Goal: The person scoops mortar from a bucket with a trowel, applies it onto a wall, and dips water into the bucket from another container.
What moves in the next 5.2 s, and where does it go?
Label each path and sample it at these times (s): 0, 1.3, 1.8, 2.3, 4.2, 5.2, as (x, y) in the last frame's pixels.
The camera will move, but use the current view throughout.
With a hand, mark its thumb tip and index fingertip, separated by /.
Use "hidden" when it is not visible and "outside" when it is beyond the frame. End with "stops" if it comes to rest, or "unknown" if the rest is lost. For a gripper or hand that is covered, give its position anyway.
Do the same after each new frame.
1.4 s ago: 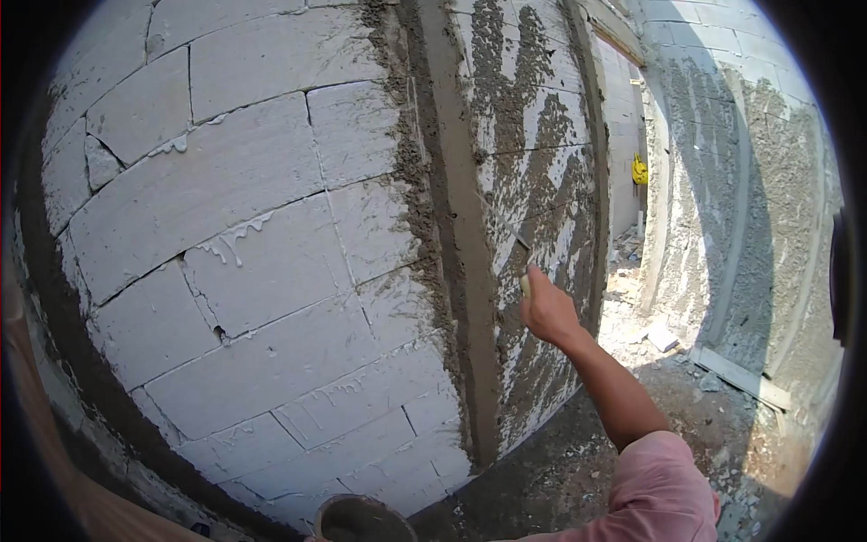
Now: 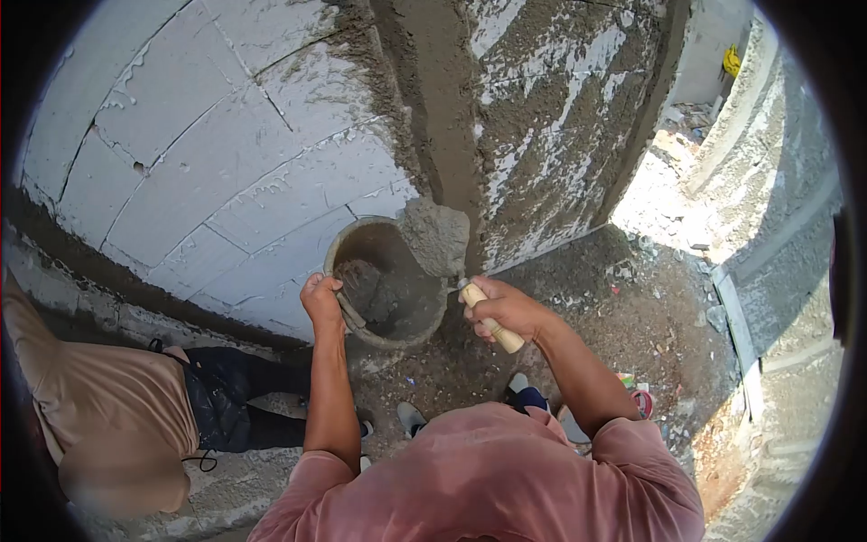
wooden-handled trowel: (457, 271) hidden (416, 307) (409, 331) hidden (430, 322)
grey mortar-coated bucket: (386, 282) hidden (347, 339) (379, 298) hidden (424, 298)

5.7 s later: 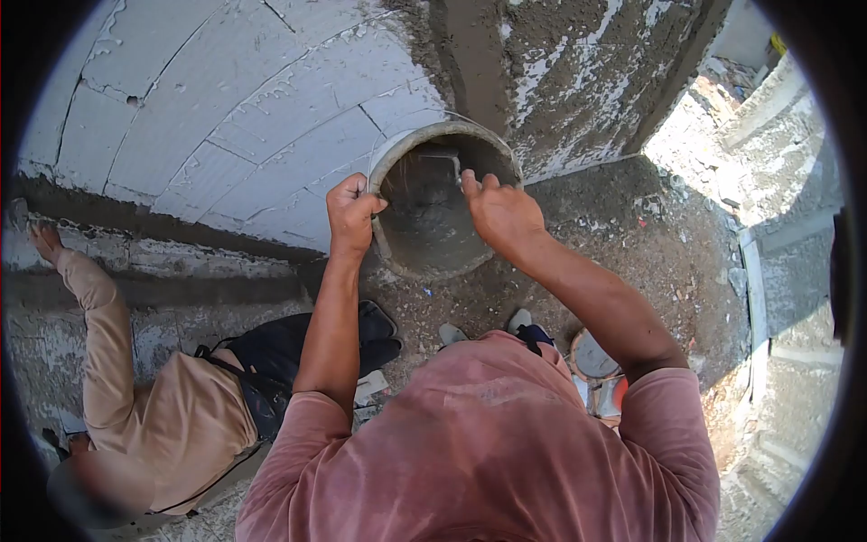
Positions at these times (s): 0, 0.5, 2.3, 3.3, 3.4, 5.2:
wooden-handled trowel: (451, 165) (485, 221) (504, 92) (459, 190) (464, 198) (566, 128)
grey mortar-coated bucket: (442, 198) (428, 172) (304, 217) (432, 166) (460, 153) (363, 245)
left hand: (374, 198)/(362, 206) (412, 216)/(399, 216) (267, 251)/(275, 251) (409, 185)/(392, 189) (429, 174)/(411, 178) (319, 280)/(327, 275)
right hand: (487, 215)/(478, 192) (481, 231)/(480, 231) (487, 196)/(494, 172) (480, 210)/(478, 210) (483, 215)/(474, 215) (572, 189)/(557, 157)

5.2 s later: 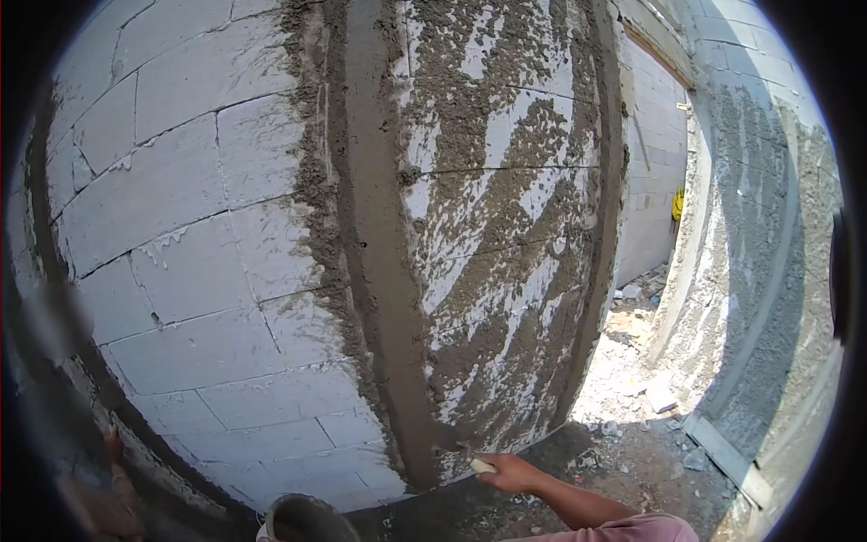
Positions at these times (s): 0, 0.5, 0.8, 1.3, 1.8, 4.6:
wooden-handled trowel: (462, 451) (344, 505) (354, 512) (343, 482) (338, 508) hidden
grey mortar-coated bucket: (309, 522) (329, 476) (331, 479) (332, 492) (348, 501) hidden
left hand: (270, 536)/(277, 534) (300, 481)/(295, 487) (299, 485)/(292, 492) (280, 490)/(272, 494) (296, 498)/(289, 500) unknown
right hand: (467, 492)/(457, 471) (365, 513)/(364, 505) (380, 524)/(375, 511) (380, 503)/(367, 488) (379, 519)/(361, 506) unknown

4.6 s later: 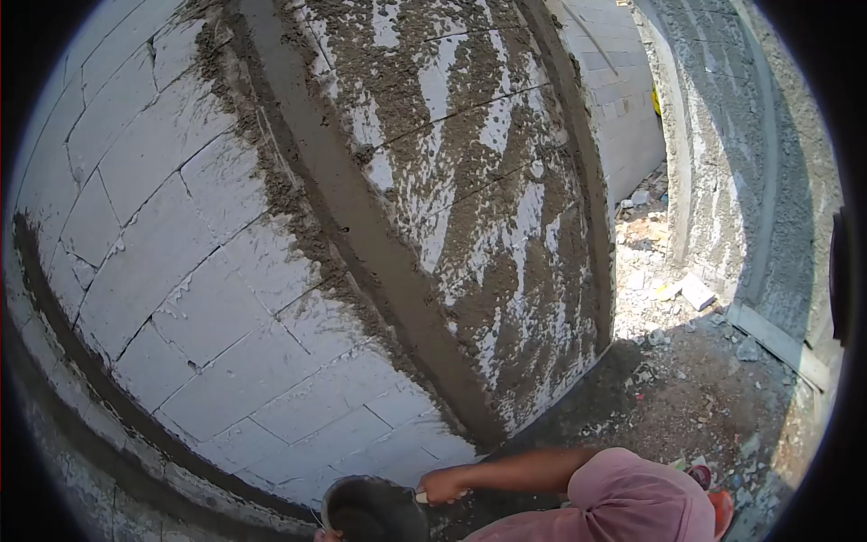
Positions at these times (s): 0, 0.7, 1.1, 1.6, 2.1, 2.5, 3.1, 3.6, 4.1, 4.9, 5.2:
wooden-handled trowel: hidden (408, 461) (382, 488) (600, 229) (522, 376) (680, 505) (662, 530) (630, 535) (687, 491) (697, 512) (761, 501)
grey mortar-coated bucket: hidden (377, 454) (365, 457) outside outside (459, 495) (687, 335) (771, 320) (799, 381) (755, 460) (766, 454)
orange bucket with yellow handle: (722, 512) (722, 512) (722, 512) (722, 512) (722, 512) (722, 512) (722, 512) (722, 512) (722, 512) (727, 509) (761, 486)

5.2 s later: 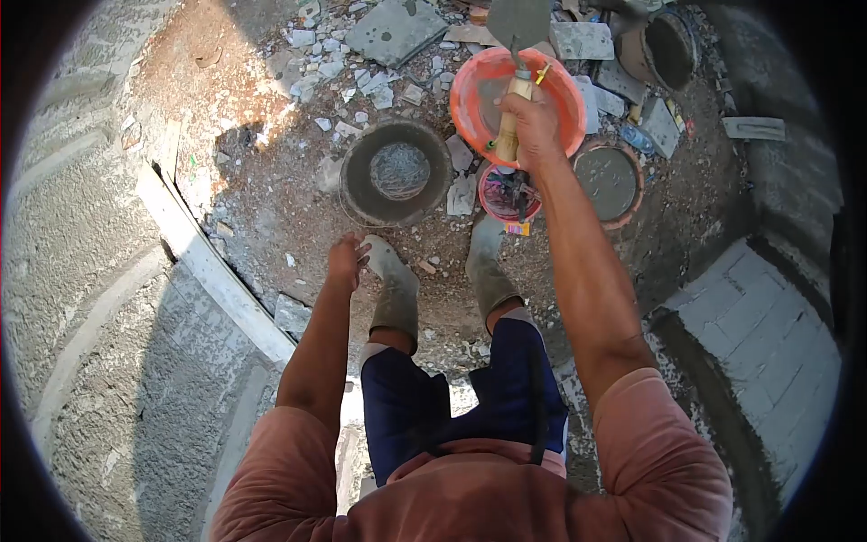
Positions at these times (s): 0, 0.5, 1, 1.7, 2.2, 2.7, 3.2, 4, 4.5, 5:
wooden-handled trowel: (519, 61) (299, 178) (273, 227) (274, 251) (301, 269) (546, 59) (592, 114) (526, 472) (494, 476) (478, 482)
grey mortar-coated bucket: (396, 172) (396, 172) (396, 172) (396, 172) (396, 172) (396, 172) (396, 172) (428, 269) (528, 283) (571, 266)
orange bucket with yellow handle: (518, 108) (366, 187) (362, 234) (369, 247) (386, 232) (526, 104) (544, 91) (551, 82) stops
left hand: (352, 233)/(354, 231) (285, 260)/(310, 246) (301, 291)/(313, 283) (317, 307)/(333, 294) (329, 322)/(339, 308) (351, 353)/(349, 344) (351, 238)/(351, 239) (435, 268)/(432, 278) (551, 311)/(542, 308) (553, 313)/(544, 307)
right hand: (505, 102)/(508, 93) (353, 297)/(349, 249) (307, 293)/(313, 268) (315, 306)/(315, 282) (356, 346)/(356, 309) (541, 107)/(545, 104) (570, 153)/(575, 132) (508, 485)/(509, 483) (478, 491)/(479, 490) (463, 501)/(456, 498)

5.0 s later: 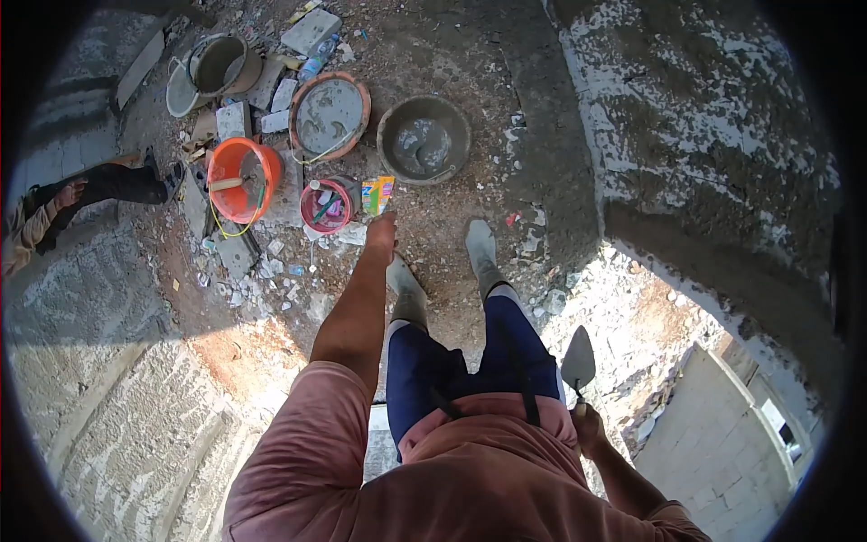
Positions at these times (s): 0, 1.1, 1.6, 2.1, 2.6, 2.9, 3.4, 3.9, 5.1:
wooden-handled trowel: (578, 377) (542, 437) (536, 429) (530, 433) (497, 434) (481, 463) (464, 421) (537, 388) (569, 244)
left hand: (392, 214)/(394, 218) (281, 453)/(283, 442) (302, 480)/(302, 468) (289, 433)/(292, 421) (269, 417)/(273, 408) (263, 408)/(268, 400) (336, 419)/(335, 414) (368, 394)/(364, 387) (458, 270)/(460, 260)
right hand: (570, 414)/(572, 413) (500, 476)/(504, 466) (507, 484)/(510, 475) (477, 502)/(480, 493) (442, 509)/(445, 500) (436, 509)/(440, 500) (463, 457)/(473, 447) (515, 413)/(517, 411) (565, 247)/(562, 250)

